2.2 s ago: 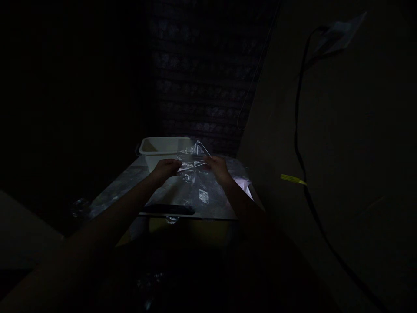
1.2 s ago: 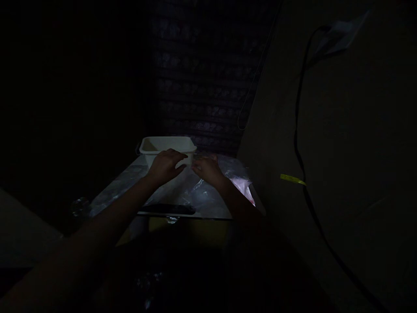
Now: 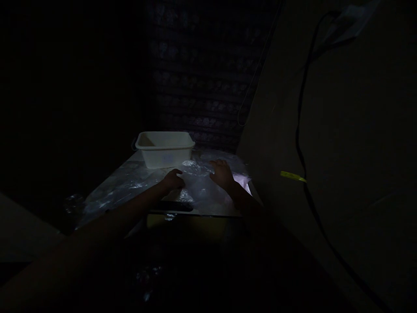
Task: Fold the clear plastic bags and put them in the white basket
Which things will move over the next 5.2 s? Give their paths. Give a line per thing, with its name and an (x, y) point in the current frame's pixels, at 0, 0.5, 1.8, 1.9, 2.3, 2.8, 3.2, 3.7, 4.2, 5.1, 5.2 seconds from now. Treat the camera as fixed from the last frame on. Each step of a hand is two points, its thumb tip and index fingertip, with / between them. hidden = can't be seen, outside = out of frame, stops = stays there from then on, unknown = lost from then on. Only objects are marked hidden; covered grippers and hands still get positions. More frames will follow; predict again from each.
clear plastic bag: (195, 181) (200, 185) (198, 188) (197, 189) (196, 180) (201, 185) stops
left hand: (188, 181)/(185, 173) (181, 195)/(183, 180) unknown
right hand: (212, 174)/(210, 162) (214, 165)/(214, 168) (220, 177)/(217, 177) (220, 177)/(218, 177) (224, 177)/(221, 180) (218, 172)/(214, 175) (214, 180)/(216, 177) (222, 181)/(218, 176) (215, 173)/(213, 167) (214, 174)/(209, 172) (215, 174)/(211, 172)

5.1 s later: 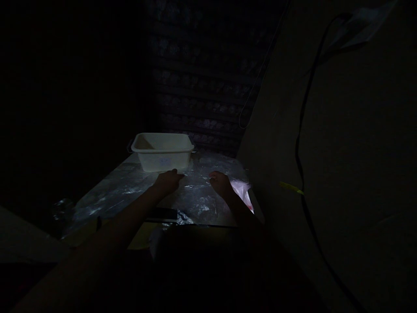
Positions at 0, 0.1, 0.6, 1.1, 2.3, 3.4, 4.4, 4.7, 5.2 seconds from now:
clear plastic bag: (197, 195) (197, 193) (189, 185) (190, 188) (196, 192) (193, 196) (195, 195) stops
left hand: (177, 181)/(184, 176) (175, 178)/(182, 171) (169, 176)/(169, 179) (173, 173)/(170, 174) (182, 180)/(180, 160) (177, 188)/(180, 184) (181, 190)/(184, 191) (182, 181)/(180, 187) (186, 186)/(182, 184)
right hand: (212, 180)/(207, 178) (213, 181)/(209, 178) (206, 182)/(206, 176) (207, 183)/(206, 176) (207, 185)/(207, 178) (211, 190)/(207, 181) (210, 193)/(207, 193) (209, 183)/(209, 191) (210, 182)/(211, 184)

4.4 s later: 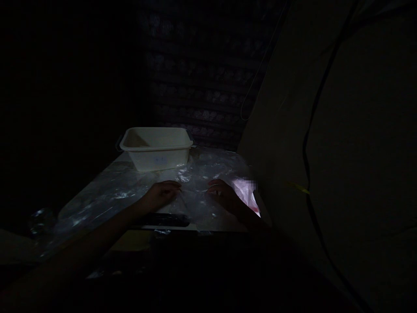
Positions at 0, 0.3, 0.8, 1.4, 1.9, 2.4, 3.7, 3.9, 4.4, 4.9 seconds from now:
clear plastic bag: (195, 198) (195, 196) (197, 197) (196, 191) (193, 193) (192, 188) (198, 189) (195, 173) (189, 184) (193, 184)
left hand: (179, 193)/(182, 194) (180, 183)/(178, 189) (184, 188)/(180, 185) (180, 188)/(178, 180) (177, 190)/(173, 186) (177, 189)/(169, 182) (190, 185)/(195, 180) (182, 170)/(186, 170) (184, 182)/(184, 182) (184, 183)/(185, 182)
right hand: (211, 195)/(208, 195) (210, 183)/(210, 192) (211, 183)/(211, 185) (213, 184)/(215, 180) (213, 186)/(213, 180) (210, 189)/(212, 180) (213, 178)/(216, 169) (221, 171)/(219, 166) (204, 184)/(203, 183) (208, 183)/(209, 181)

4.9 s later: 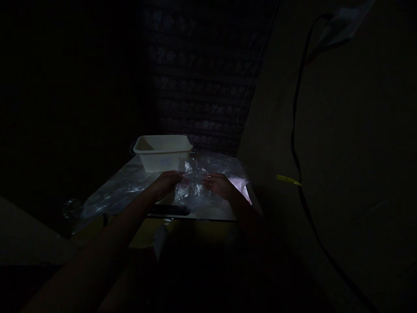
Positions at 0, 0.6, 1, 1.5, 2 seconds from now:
clear plastic bag: (193, 179) (194, 180) (194, 189) (196, 188) (202, 185)
left hand: (185, 178)/(187, 177) (182, 180)/(182, 179) (181, 180)/(182, 178) (187, 182)/(184, 174) (192, 188)/(186, 189)
right hand: (206, 178)/(206, 177) (210, 178)/(208, 175) (210, 180)/(209, 177) (209, 179)/(211, 171) (214, 176)/(213, 166)

